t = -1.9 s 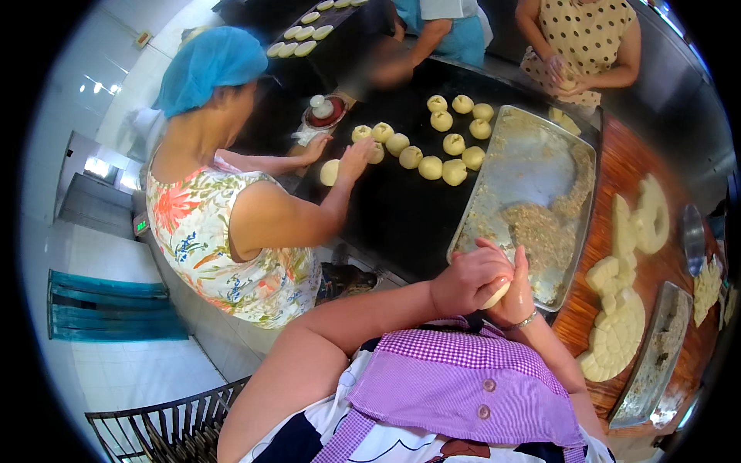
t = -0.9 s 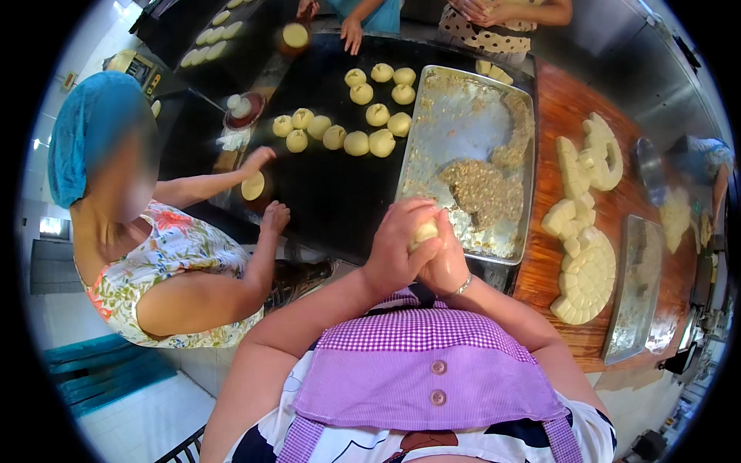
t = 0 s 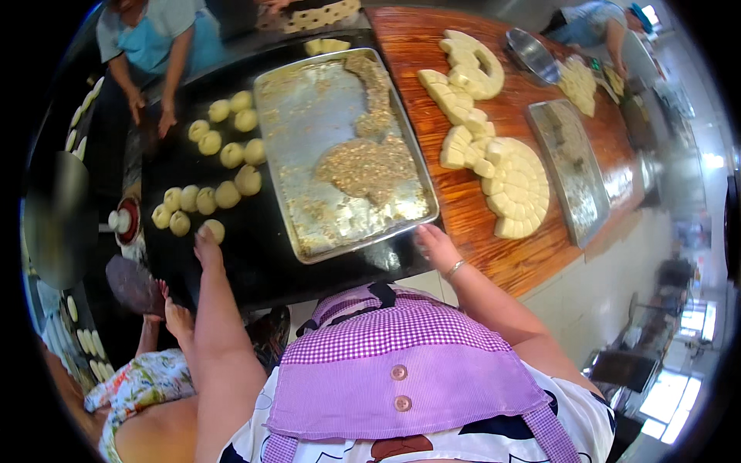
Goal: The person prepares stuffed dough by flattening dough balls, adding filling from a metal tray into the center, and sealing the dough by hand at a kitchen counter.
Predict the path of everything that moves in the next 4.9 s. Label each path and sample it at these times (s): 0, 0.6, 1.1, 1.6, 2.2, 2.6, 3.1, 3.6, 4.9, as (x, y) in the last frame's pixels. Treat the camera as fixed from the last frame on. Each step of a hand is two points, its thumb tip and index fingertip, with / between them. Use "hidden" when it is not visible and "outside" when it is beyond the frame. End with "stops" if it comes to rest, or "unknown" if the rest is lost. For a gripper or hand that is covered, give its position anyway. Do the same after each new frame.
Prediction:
pale dough piece: hidden (482, 170) (467, 225) (467, 236) (464, 240) (468, 242) (467, 237) (463, 236) (331, 255)
left hand: (204, 230)/(201, 231) (296, 305)/(294, 291) (302, 308)/(301, 295) (300, 294)/(302, 285) (320, 274)/(322, 266) (332, 279)/(333, 269) (331, 279)/(333, 269) (336, 276)/(338, 267) (298, 234)/(333, 229)
right hand: (419, 229)/(415, 230) (484, 181)/(485, 164) (464, 241)/(478, 224) (456, 238)/(470, 219) (457, 220)/(471, 203) (433, 235)/(452, 208) (438, 250)/(458, 223) (452, 252)/(473, 232) (376, 218)/(384, 203)

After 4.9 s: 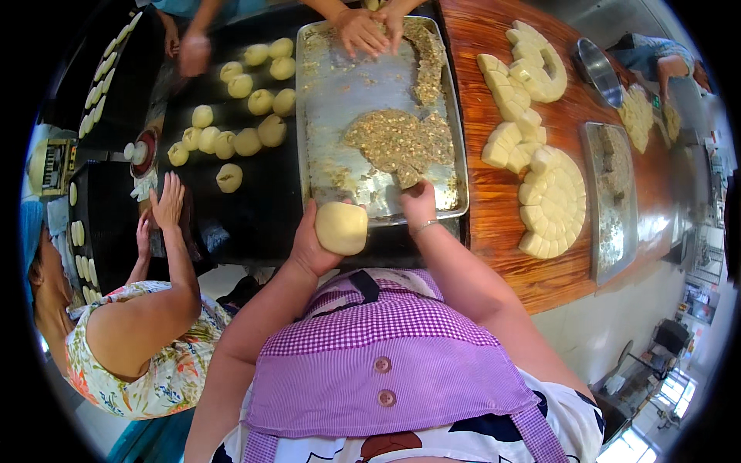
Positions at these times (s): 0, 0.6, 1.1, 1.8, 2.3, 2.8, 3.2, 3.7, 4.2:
pale dough piece: (342, 228) (331, 229) (347, 216) (362, 207) (360, 199) (371, 194) (369, 195) (361, 179) (367, 184)
lump of brown filling: (412, 185) (402, 185) (372, 204) (366, 208) (367, 200) (375, 200) (370, 194) (358, 180) (368, 181)
left hand: (310, 199)/(349, 201) (304, 206)/(333, 201) (326, 194)/(352, 192) (353, 195)/(362, 182) (349, 187)/(357, 173) (348, 177)/(355, 159) (363, 188)/(364, 164) (340, 170)/(352, 147) (354, 171)/(362, 154)
right hand: (400, 196)/(411, 182) (392, 198)/(412, 175) (382, 217)/(377, 183) (382, 183)/(366, 178) (397, 173)/(371, 173) (385, 170)/(370, 172) (373, 180)/(365, 166) (374, 170)/(380, 142) (372, 180)/(372, 157)

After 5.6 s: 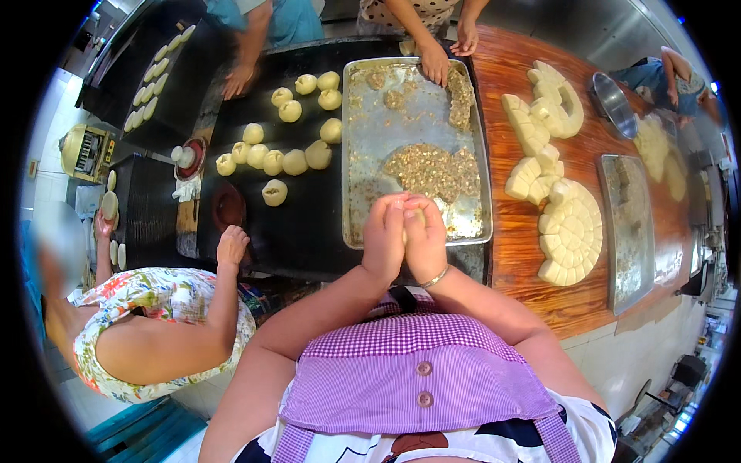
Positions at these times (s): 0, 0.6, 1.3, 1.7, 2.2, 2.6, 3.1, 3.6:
pale dough piece: (405, 226) (401, 225) (404, 224) (410, 235) (403, 228) (403, 249) (397, 232) (388, 231)
left hand: (396, 204)/(406, 196) (396, 206)/(401, 195) (421, 254)/(415, 199) (428, 262)/(421, 207) (418, 234)/(402, 193) (406, 237)/(411, 221) (399, 225)/(400, 206) (369, 212)/(381, 204)
right hand: (407, 215)/(406, 208) (401, 212)/(399, 203) (425, 204)/(404, 196) (418, 209)/(393, 207) (424, 193)/(389, 206) (421, 187)/(378, 204) (412, 189)/(378, 193) (403, 198)/(393, 186)

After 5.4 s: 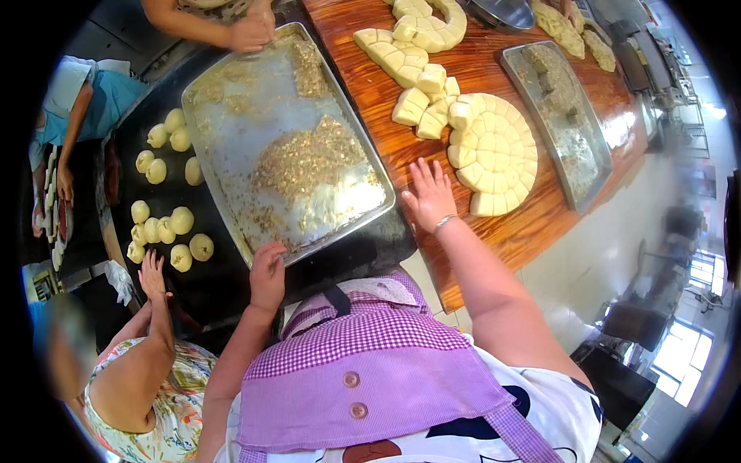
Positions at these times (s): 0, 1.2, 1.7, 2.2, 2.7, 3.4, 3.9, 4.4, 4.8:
pale dough piece: (431, 201) (425, 196) (427, 202) (321, 245) (287, 262) (286, 242) (291, 234) (285, 234) (283, 220)
lump of brown filling: hidden hidden hidden hidden (352, 186) (335, 196) (290, 226) (295, 232) (286, 220)
left hand: (279, 263)/(282, 253) (296, 275)/(300, 265) (301, 265)/(303, 254) (285, 225)/(320, 218) (254, 251)/(285, 238) (256, 230)/(282, 218) (274, 223)/(289, 204) (275, 223)/(280, 211) (285, 216)/(280, 202)
right hand: (406, 196)/(418, 167) (404, 194)/(426, 166) (437, 204)/(451, 198) (341, 230)/(342, 222) (342, 200)/(350, 177) (334, 212)/(334, 181) (294, 209)/(287, 173) (291, 210)/(277, 207) (296, 197)/(283, 197)

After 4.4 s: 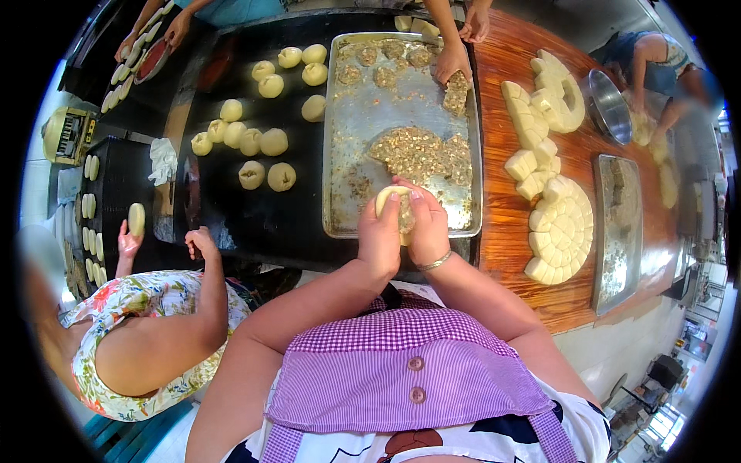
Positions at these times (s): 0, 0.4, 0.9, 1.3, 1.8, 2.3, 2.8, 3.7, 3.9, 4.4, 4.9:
pale dough piece: (394, 210) (402, 197) (400, 196) (404, 191) (407, 180) (412, 170) (412, 178) (397, 196) (409, 218) (416, 221) (338, 244)
lump of brown filling: (404, 213) (404, 198) (403, 195) (403, 197) (411, 178) hidden hidden (399, 186) hidden hidden hidden
left hand: (393, 195)/(397, 188) (412, 195)/(409, 181) (379, 161)/(393, 161) (388, 176)/(403, 165) (391, 166)/(396, 154) (403, 167)/(401, 149) (402, 169)/(406, 156) (379, 183)/(391, 168) (384, 195)/(395, 183) (410, 220)/(411, 194) (315, 229)/(326, 224)
right hand: (414, 192)/(399, 184) (425, 185)/(408, 178) (429, 168)/(406, 166) (420, 175)/(402, 156) (433, 160)/(415, 152) (414, 168)/(416, 155) (410, 175)/(413, 152) (406, 187)/(403, 166) (404, 206)/(401, 180) (422, 203)/(405, 198) (360, 138)/(357, 132)

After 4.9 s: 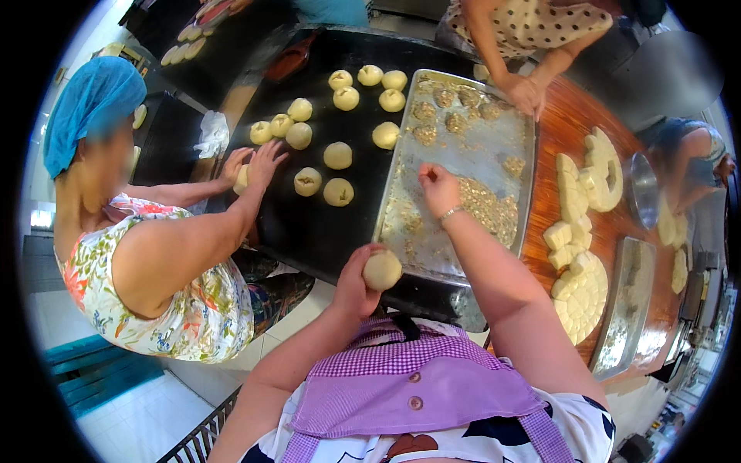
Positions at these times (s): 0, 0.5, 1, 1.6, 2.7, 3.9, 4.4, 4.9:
pale dough piece: (382, 270) (346, 290) (367, 253) (442, 255) (465, 277) (349, 117) stops
pale dough piece: hidden hidden hidden (560, 237) (560, 237) (555, 236) (543, 245) (522, 313)
left hand: (363, 249)/(375, 248) (326, 274)/(336, 270) (349, 233)/(362, 227) (455, 252)/(455, 230) (480, 274)/(484, 238) (391, 204)/(400, 183) (384, 260)/(392, 246) (408, 270)/(418, 263)
right hand: (423, 175)/(421, 169) (401, 141)/(401, 136) (431, 203)/(434, 183) (468, 248)/(461, 212) (495, 236)/(455, 232) (549, 249)/(550, 232) (532, 245)/(544, 240) (501, 317)/(524, 302)

